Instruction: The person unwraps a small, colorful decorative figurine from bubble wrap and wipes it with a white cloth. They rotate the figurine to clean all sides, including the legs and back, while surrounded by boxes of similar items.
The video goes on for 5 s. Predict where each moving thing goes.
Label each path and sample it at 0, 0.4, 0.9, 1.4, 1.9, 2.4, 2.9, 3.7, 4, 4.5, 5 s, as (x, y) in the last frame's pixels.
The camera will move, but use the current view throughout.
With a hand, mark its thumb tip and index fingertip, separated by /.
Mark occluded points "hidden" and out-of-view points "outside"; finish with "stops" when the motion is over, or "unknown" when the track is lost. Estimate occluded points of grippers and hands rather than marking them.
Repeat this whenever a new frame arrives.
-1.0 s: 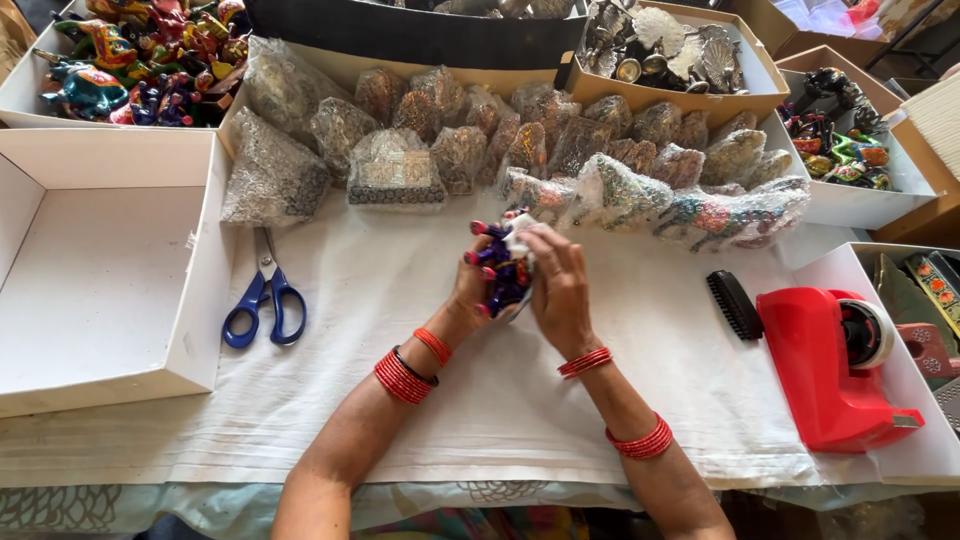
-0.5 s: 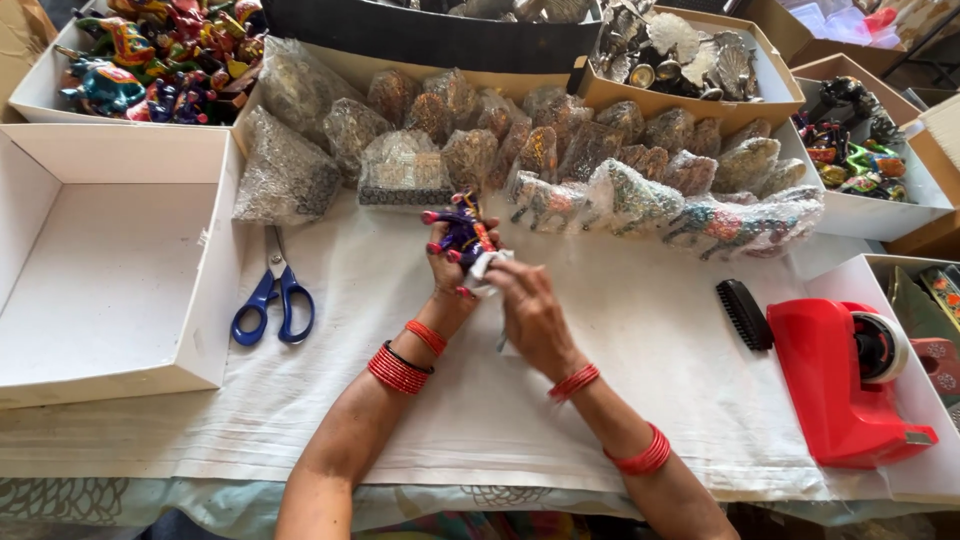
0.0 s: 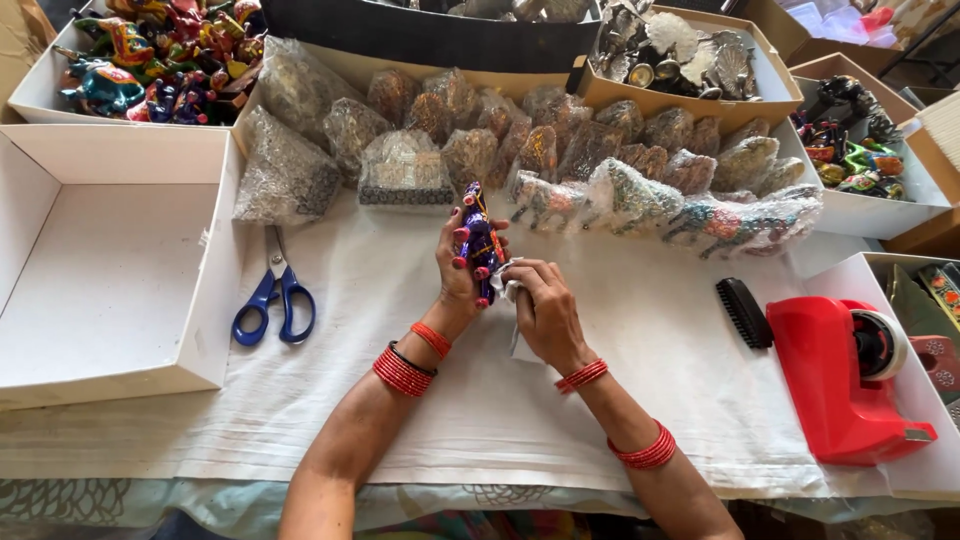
purple painted animal figurine: (478, 245) (483, 248) (481, 242) (491, 241) (495, 238) (501, 275) (524, 284) (536, 268) (513, 266) (523, 247) (526, 280)
white wiping cloth: (510, 287) (519, 301) (494, 292) (495, 269) (490, 266) (516, 250) (570, 241) (557, 236) (519, 240) (495, 251) (549, 235)
left hand: (451, 213)/(486, 215) (462, 213)/(496, 225) (460, 214)/(490, 216) (463, 216)/(519, 231) (490, 243)/(513, 220) (509, 251)/(523, 225) (525, 257)/(544, 247) (506, 240)/(555, 264) (487, 229)/(541, 230) (464, 227)/(540, 237) (495, 241)/(542, 266)
right hand: (520, 285)/(507, 275) (525, 286)/(513, 279) (509, 293)/(500, 285) (505, 302)/(489, 284) (502, 304)/(482, 279) (521, 287)/(511, 264) (579, 248)/(576, 215) (564, 260)/(569, 223) (526, 278)/(527, 242) (505, 297)/(494, 264) (564, 259)/(566, 225)

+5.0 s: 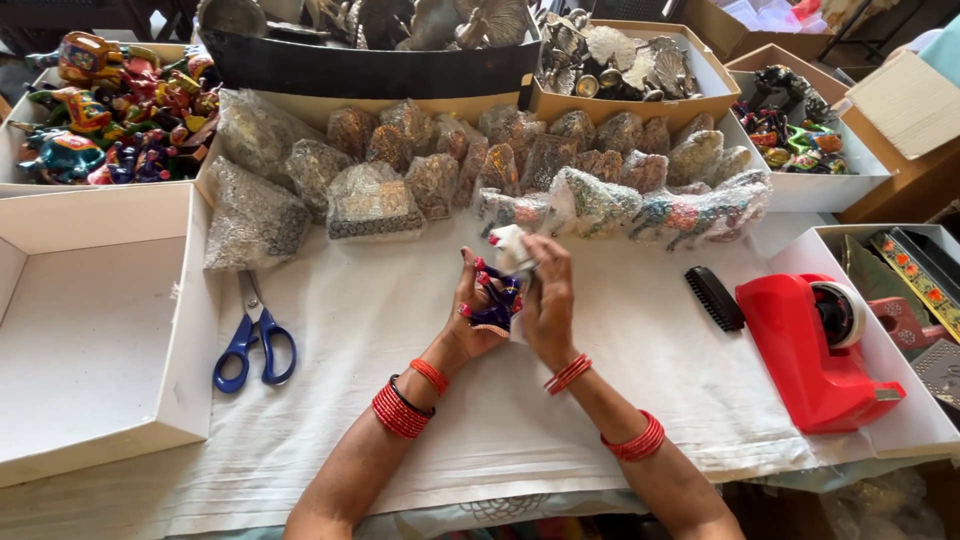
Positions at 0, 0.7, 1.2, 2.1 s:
purple painted animal figurine: (497, 294) (502, 289) (492, 264) (503, 290)
white wiping cloth: (511, 247) (520, 246) (465, 286) (526, 239)
left hand: (462, 259)/(511, 278) (467, 248)/(526, 270) (432, 241)/(500, 233) (466, 244)/(523, 255)
right hand: (529, 269)/(526, 236) (540, 257)/(535, 231) (481, 315)/(457, 302) (540, 259)/(524, 243)

